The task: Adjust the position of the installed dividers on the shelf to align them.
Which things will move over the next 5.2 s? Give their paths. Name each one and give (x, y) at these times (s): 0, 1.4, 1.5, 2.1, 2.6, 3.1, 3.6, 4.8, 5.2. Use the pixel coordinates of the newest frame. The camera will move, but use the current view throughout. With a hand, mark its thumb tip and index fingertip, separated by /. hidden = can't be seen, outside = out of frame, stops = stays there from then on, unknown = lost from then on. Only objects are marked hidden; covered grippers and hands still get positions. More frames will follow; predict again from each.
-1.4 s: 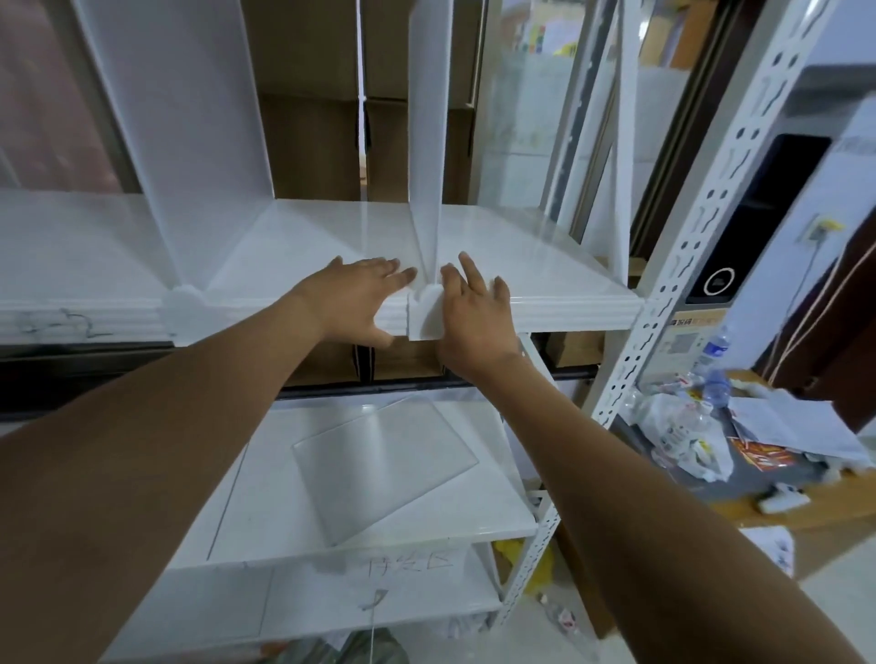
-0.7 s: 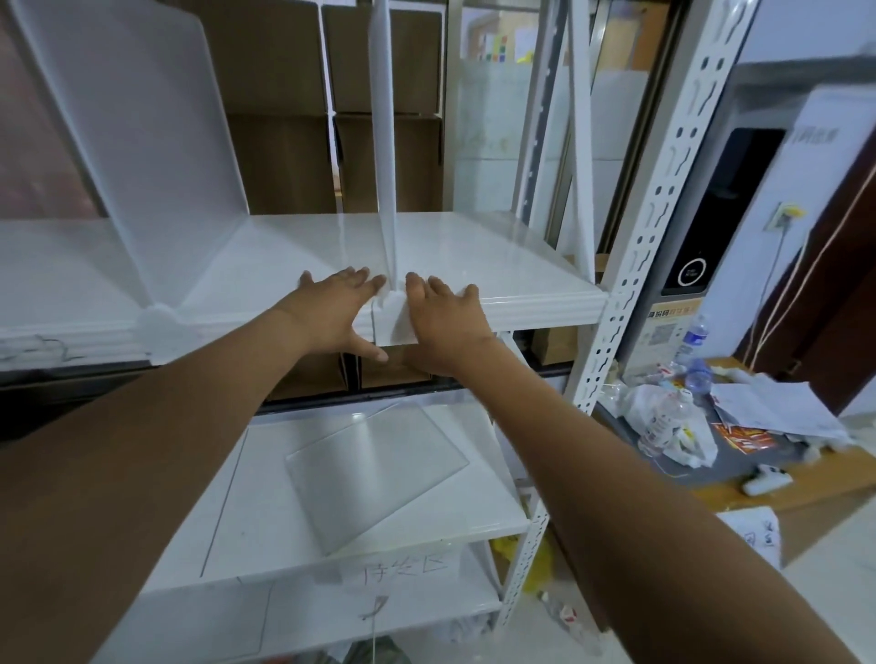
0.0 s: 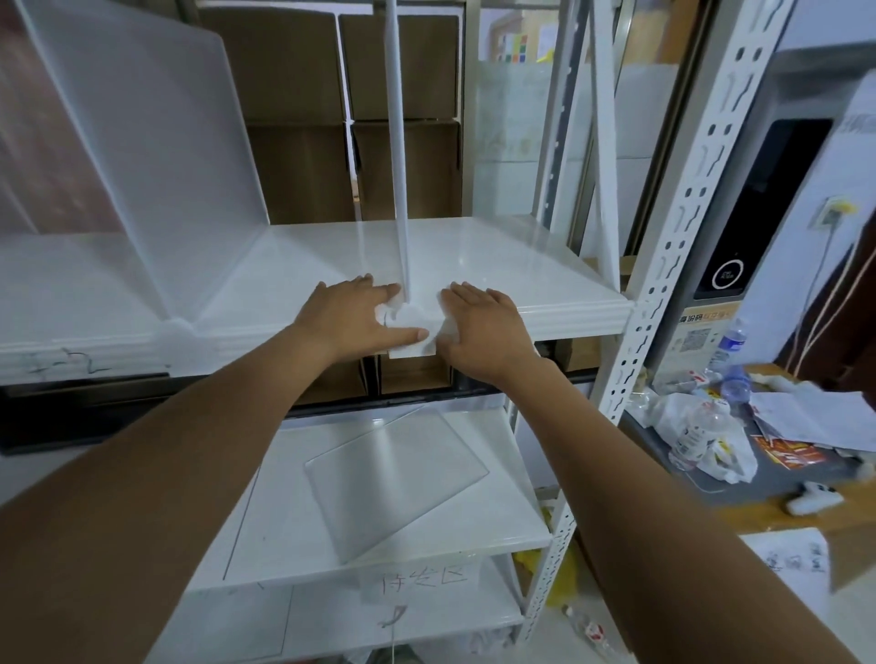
translucent plastic shelf divider: (157, 157) (157, 157) (157, 157) (157, 157) (157, 157) (157, 157) (157, 157) (157, 164) (125, 160)
left hand: (426, 329)/(398, 288) (439, 323)/(407, 293) (437, 324)/(406, 293) (429, 350)/(402, 285) (429, 352)/(403, 285) (430, 355)/(402, 295) (384, 345)/(389, 287) (61, 390)/(71, 305) (53, 390)/(69, 312)
right hand: (442, 334)/(444, 293) (441, 333)/(448, 290) (440, 332)/(448, 291) (443, 326)/(448, 302) (446, 328)/(444, 311) (437, 333)/(449, 306) (368, 309)/(391, 262) (214, 374)/(228, 311) (182, 376)/(192, 305)

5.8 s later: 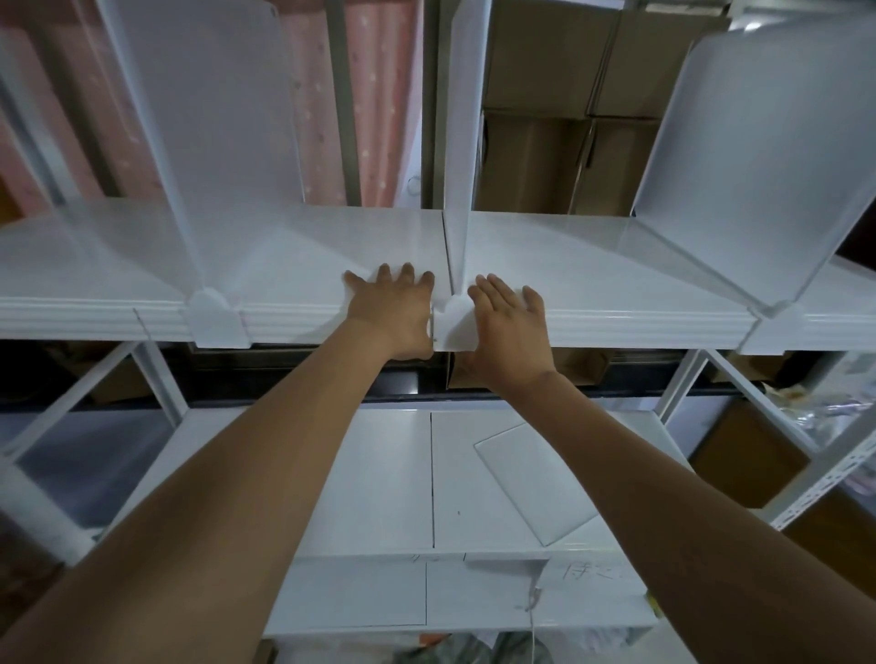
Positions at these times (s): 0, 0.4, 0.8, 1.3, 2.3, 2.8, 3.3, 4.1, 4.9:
right hand: (462, 350)/(474, 284) (454, 353)/(460, 287) (494, 347)/(501, 286) (493, 350)/(500, 287) (485, 335)/(506, 291) (485, 333)/(500, 288) (484, 329)/(503, 292) stops

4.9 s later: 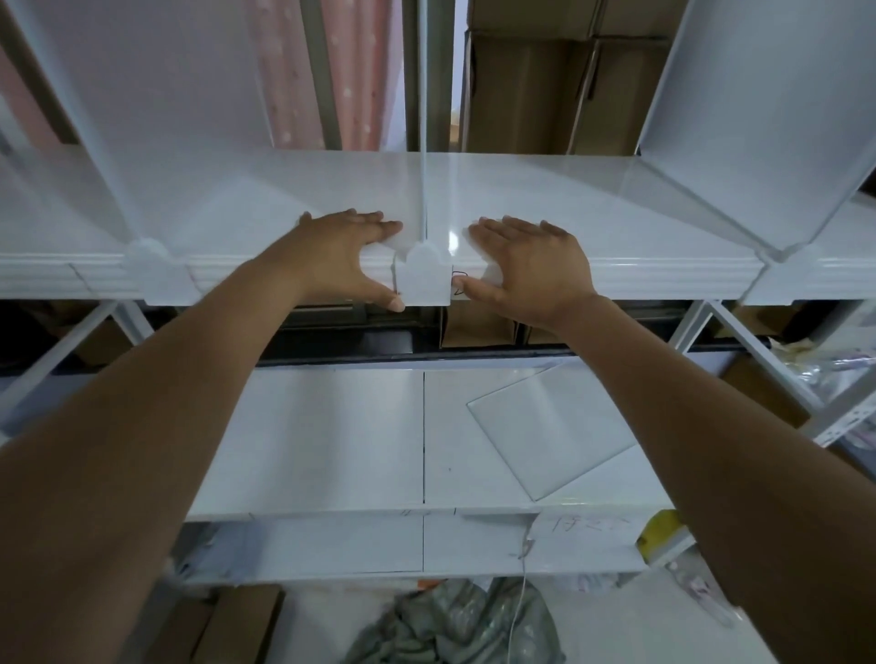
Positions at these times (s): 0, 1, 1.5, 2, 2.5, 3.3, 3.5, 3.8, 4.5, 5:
translucent plastic shelf divider: (157, 96) (157, 96) (157, 96) (157, 96) (157, 96) (147, 38) (118, 41) (69, 39) (23, 31) (16, 30)
left hand: (404, 307)/(399, 219) (403, 305)/(398, 219) (397, 308)/(391, 224) (201, 298)/(215, 274) (36, 305)/(13, 224) (92, 276)/(63, 230) (84, 272)/(63, 230) (85, 274)/(67, 234) (94, 298)/(43, 225) (99, 288)/(51, 243)
right hand: (459, 273)/(480, 236) (472, 261)/(485, 245) (474, 245)/(476, 235) (262, 305)/(243, 237) (219, 306)/(194, 227) (222, 313)/(200, 234) (199, 314)/(178, 235) (170, 314)/(150, 239) (123, 311)/(120, 235) (97, 286)/(147, 228)

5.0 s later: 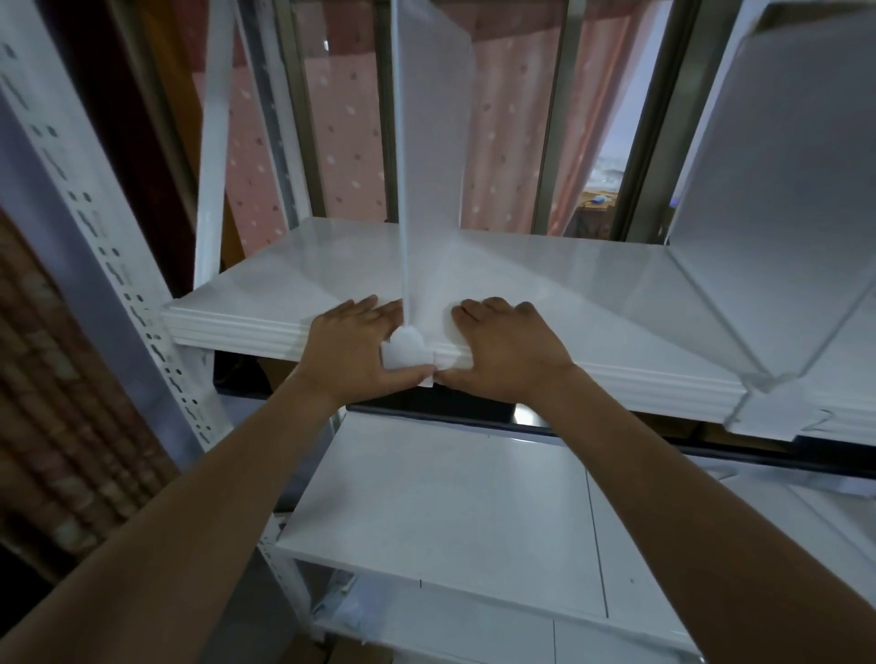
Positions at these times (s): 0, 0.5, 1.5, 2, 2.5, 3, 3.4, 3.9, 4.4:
left hand: (427, 370)/(390, 324) (435, 371)/(406, 322) (432, 374)/(406, 319) (429, 367)/(395, 338) (419, 396)/(394, 335) (424, 397)/(389, 334) (424, 396)/(393, 332) (393, 385)/(371, 349) (589, 451)/(592, 377)
right hand: (436, 372)/(462, 315) (436, 376)/(462, 314) (430, 378)/(467, 325) (425, 377)/(469, 323) (426, 373)/(468, 320) (429, 373)/(468, 318) (438, 374)/(469, 319) (511, 418)/(494, 333) (702, 500)/(704, 416)

